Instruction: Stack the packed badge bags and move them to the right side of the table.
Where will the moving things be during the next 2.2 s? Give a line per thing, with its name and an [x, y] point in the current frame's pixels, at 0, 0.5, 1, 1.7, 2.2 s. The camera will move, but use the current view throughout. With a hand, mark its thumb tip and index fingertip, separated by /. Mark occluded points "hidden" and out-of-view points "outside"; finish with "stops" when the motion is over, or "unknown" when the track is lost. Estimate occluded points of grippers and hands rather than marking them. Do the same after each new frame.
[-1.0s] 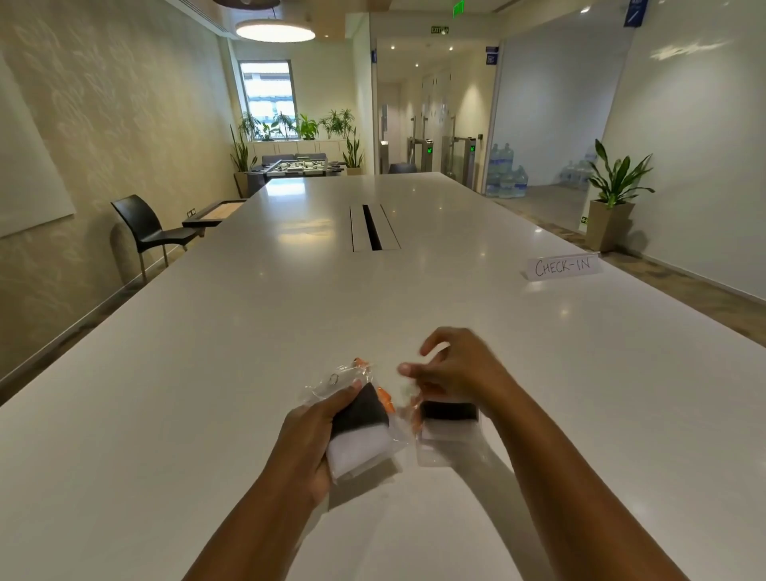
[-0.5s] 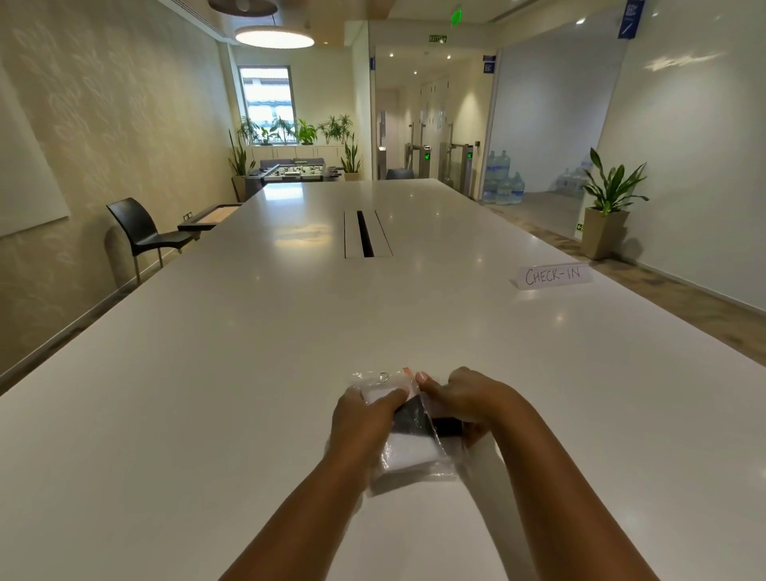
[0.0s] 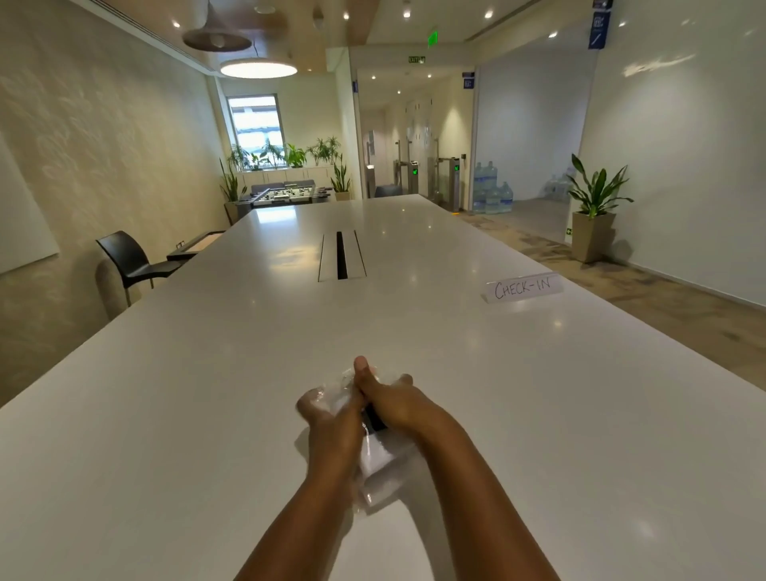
clear plastic badge bag: [376, 438] [396, 398] [526, 371] [594, 326] [589, 331]
left hand: [361, 376]/[328, 390] [363, 332]/[411, 360] [537, 339]/[539, 350] [588, 312]/[581, 327] [588, 321]/[584, 324]
right hand: [353, 359]/[397, 384] [388, 348]/[399, 351] [536, 330]/[549, 325] [601, 298]/[598, 313] [599, 302]/[596, 310]

